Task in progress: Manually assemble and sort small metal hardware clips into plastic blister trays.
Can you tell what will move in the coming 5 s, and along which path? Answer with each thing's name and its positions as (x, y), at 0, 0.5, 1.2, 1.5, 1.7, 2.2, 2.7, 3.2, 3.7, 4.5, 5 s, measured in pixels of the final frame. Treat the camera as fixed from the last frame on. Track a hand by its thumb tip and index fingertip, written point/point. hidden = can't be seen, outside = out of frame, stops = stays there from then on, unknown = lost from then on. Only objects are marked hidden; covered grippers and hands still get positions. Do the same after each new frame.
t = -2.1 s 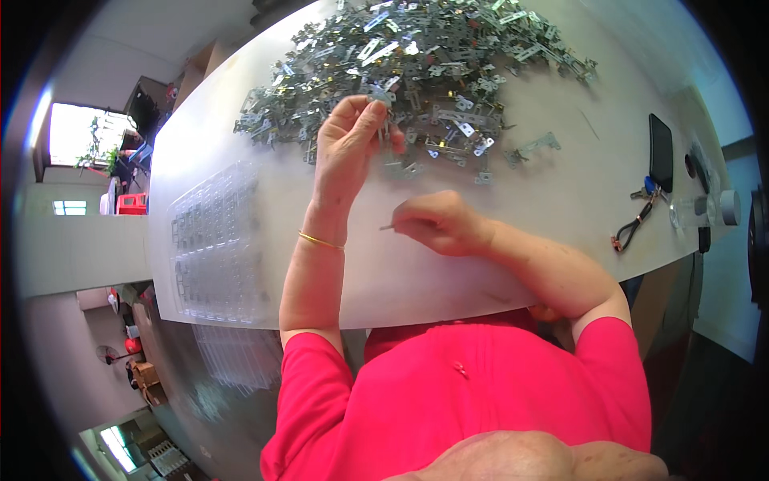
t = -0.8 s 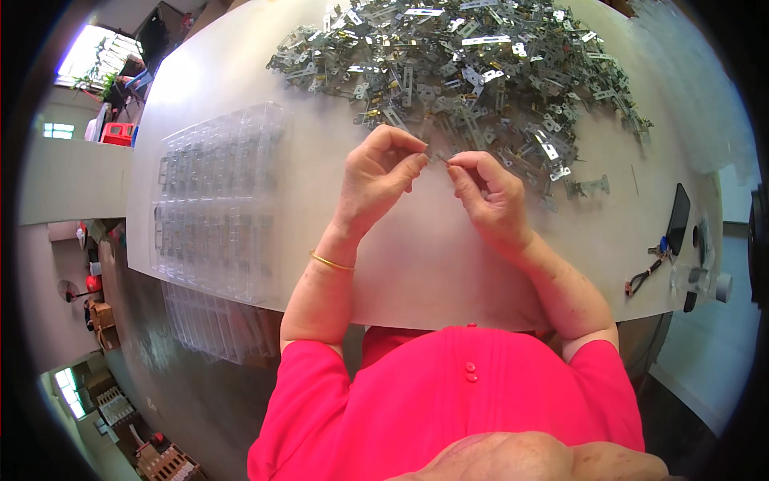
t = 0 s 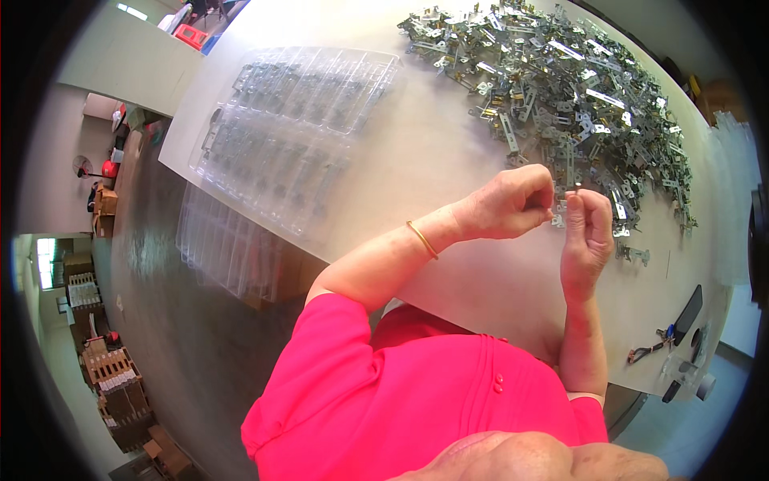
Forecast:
thin metal pin tool: (573, 192) (547, 192) (552, 200) (551, 204) (553, 206) (559, 213) (569, 198) (552, 201) (552, 201) (563, 196) (554, 199)
slotted metal hardware clip: (559, 209) (518, 187) (538, 196) (539, 215) (539, 230) (524, 220) (543, 184) (532, 199) (534, 189) (525, 193) (536, 198)
left hand: (546, 212)/(544, 200) (528, 166)/(518, 161) (536, 195)/(528, 184) (540, 216)/(535, 204) (544, 237)/(540, 223) (552, 197)/(544, 199) (544, 184)/(560, 180) (542, 194)/(545, 204) (536, 192)/(540, 198) (535, 185)/(539, 203) (537, 197)/(539, 209)
right hand: (569, 200)/(570, 196) (549, 204)/(547, 202) (551, 208)/(548, 204) (561, 210)/(552, 206) (563, 212)/(559, 214) (563, 223)/(564, 220) (576, 205)/(571, 199) (556, 213)/(557, 211) (553, 212)/(564, 202) (566, 208)/(565, 203) (558, 208)/(557, 202)

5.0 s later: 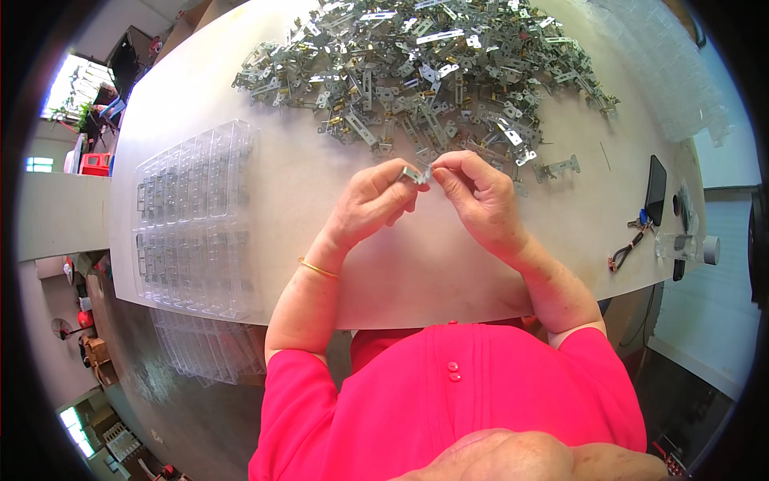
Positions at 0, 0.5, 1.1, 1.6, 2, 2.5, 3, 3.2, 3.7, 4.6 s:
thin metal pin tool: (431, 167) (426, 179) (432, 163) (440, 161) (429, 179) (468, 154) (465, 142) (463, 136) (396, 222) (395, 217)
slotted metal hardware clip: (413, 177) (426, 199) (417, 186) (422, 163) (415, 174) (446, 162) (449, 165) (440, 160) (202, 186) (174, 250)
left hand: (412, 175)/(424, 184) (426, 206)/(422, 208) (421, 195)/(425, 178) (421, 189)/(427, 148) (426, 193)/(423, 143) (433, 195)/(444, 162) (443, 191)/(438, 171) (433, 179)/(424, 164) (202, 206)/(197, 200) (175, 256)/(171, 257)
right hand: (440, 173)/(437, 168) (436, 185)/(431, 174) (443, 171)/(440, 164) (452, 169)/(452, 160) (440, 184)/(441, 177) (476, 155)/(470, 150) (473, 153)/(465, 146) (470, 152)/(463, 143) (406, 220)/(406, 216) (405, 218)/(406, 215)

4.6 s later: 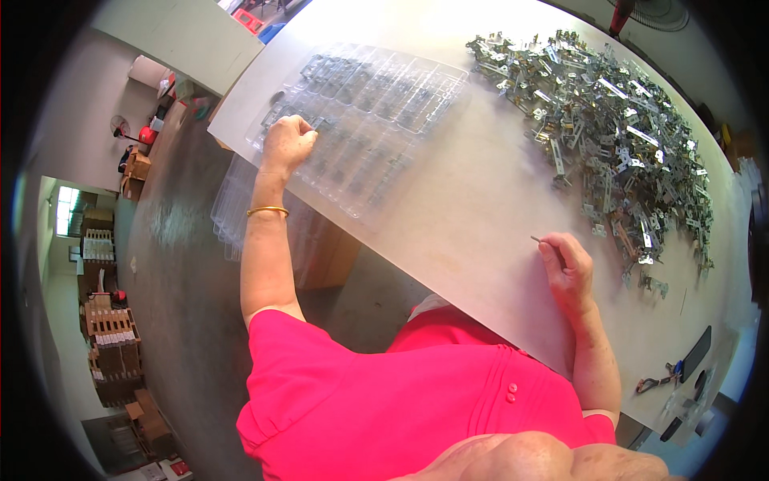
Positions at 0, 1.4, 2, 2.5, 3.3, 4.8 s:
thin metal pin tool: (537, 239) (523, 244) (513, 251) (515, 249) (588, 214) (583, 212)
slotted metal hardware clip: hidden hidden hidden (616, 175) (561, 208) (552, 209)
left hand: (314, 132)/(307, 131) (527, 157)/(526, 155) (587, 194)/(604, 194) (599, 201)/(608, 202) (573, 198)/(567, 200) (566, 197)/(560, 198)
right hand: (544, 245)/(547, 243) (531, 253)/(534, 248) (524, 260)/(524, 257) (523, 258)/(527, 256) (587, 227)/(585, 226) (583, 228)/(584, 223)

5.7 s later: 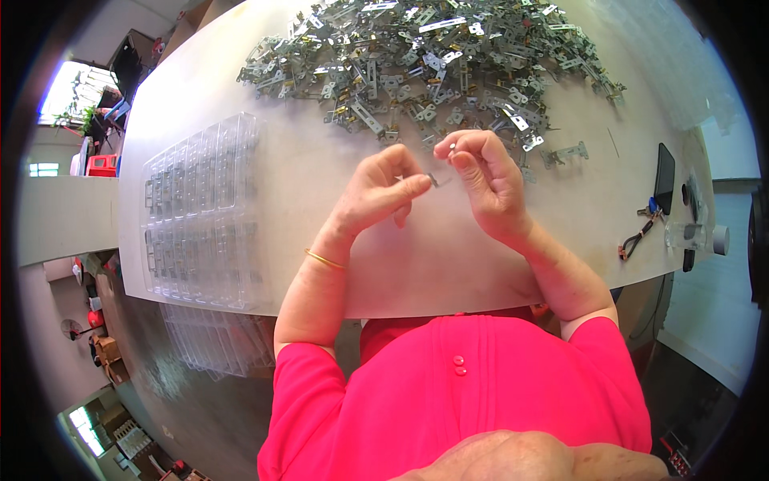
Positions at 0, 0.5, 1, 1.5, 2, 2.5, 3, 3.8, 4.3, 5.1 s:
thin metal pin tool: (452, 149) (440, 152) (444, 145) (434, 149) (434, 148) (431, 154) (436, 147) (441, 152) (438, 142) (429, 144)
slotted metal hardware clip: (421, 182) (404, 169) (396, 158) (410, 161) (404, 154) (418, 161) (396, 158) (427, 163) (425, 162) (416, 139)
left hand: (428, 180)/(415, 182) (384, 142)/(416, 150) (384, 141)/(410, 137) (405, 149)/(412, 169) (400, 148)/(405, 166) (419, 165)/(410, 169) (388, 139)/(400, 163) (415, 169)/(408, 175) (429, 177)/(417, 173) (414, 164)/(414, 145)
right hand: (454, 157)/(453, 157) (448, 164)/(449, 157) (450, 153)/(449, 151) (444, 160)/(444, 157) (444, 159)/(444, 153) (441, 159)/(441, 156) (444, 157)/(442, 157) (447, 153)/(438, 154) (448, 151)/(443, 142) (445, 157)/(441, 146)

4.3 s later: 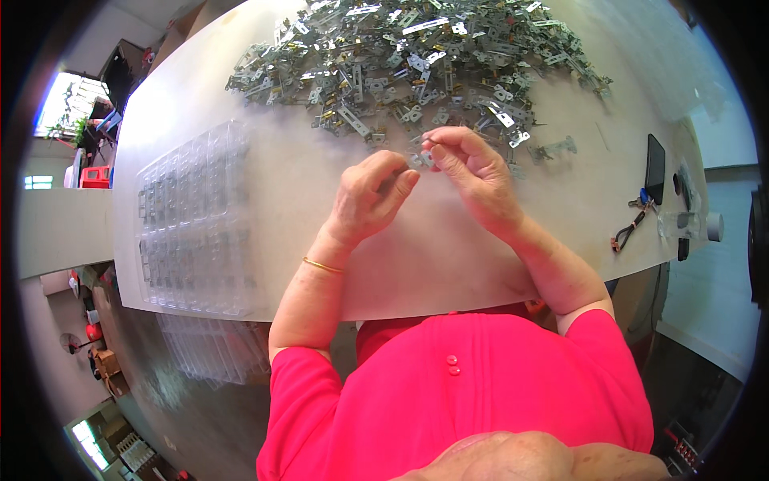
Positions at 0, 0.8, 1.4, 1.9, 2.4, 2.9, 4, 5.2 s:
thin metal pin tool: (425, 142) (417, 144) (417, 161) (452, 132) (425, 165) (396, 201) (396, 206) (379, 217)
slotted metal hardware clip: (413, 162) (404, 141) (402, 158) (443, 154) (405, 131) (174, 151) (185, 172) hidden
left hand: (418, 177)/(406, 174) (402, 166)/(402, 146) (404, 167)/(401, 143) (429, 180)/(433, 162) (409, 150)/(397, 140) (180, 161)/(179, 163) (184, 180)/(180, 183) (347, 140)/(359, 130)
right hand: (436, 151)/(431, 142) (433, 157)/(429, 146) (429, 163)/(429, 159) (460, 143)/(450, 133) (460, 148)/(448, 138) (409, 201)/(408, 198) (409, 205)/(406, 202) (396, 218)/(394, 213)

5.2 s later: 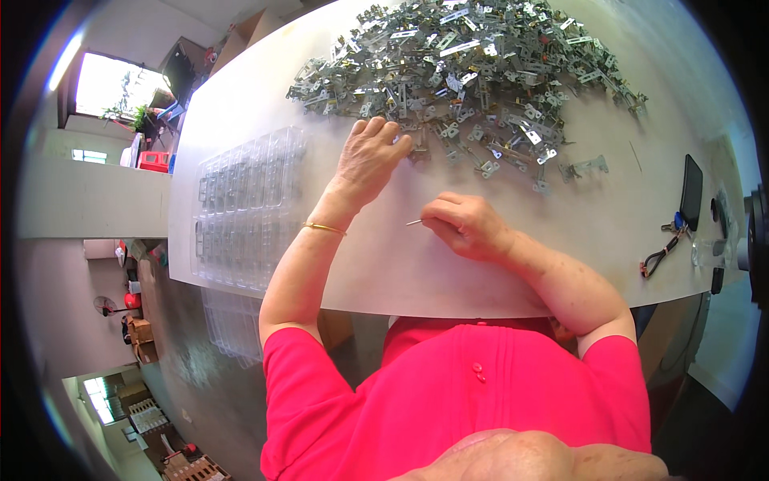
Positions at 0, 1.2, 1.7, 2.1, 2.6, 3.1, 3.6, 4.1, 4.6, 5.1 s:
thin metal pin tool: (415, 222) (456, 155) (456, 160) (454, 163) (471, 149) (454, 160) (460, 162) (464, 164) (453, 172) (474, 148)
slotted metal hardware clip: (400, 137) (422, 161) (436, 162) (442, 165) (460, 182) (426, 169) (447, 167) (460, 200) (430, 194) (433, 154)
left hand: (393, 151)/(403, 143) (426, 138)/(434, 146) (433, 154)/(436, 159) (438, 165)/(437, 165) (454, 181)/(453, 178) (425, 154)/(430, 158) (441, 171)/(440, 168) (457, 196)/(450, 188) (439, 164)/(442, 171) (418, 153)/(439, 138)
right hand: (430, 225)/(429, 220) (464, 170)/(459, 167) (463, 172)/(461, 171) (459, 175)/(458, 161) (469, 161)/(469, 156) (463, 170)/(460, 164) (466, 168)/(460, 165) (470, 165)/(465, 170) (464, 179)/(464, 176) (482, 152)/(475, 150)

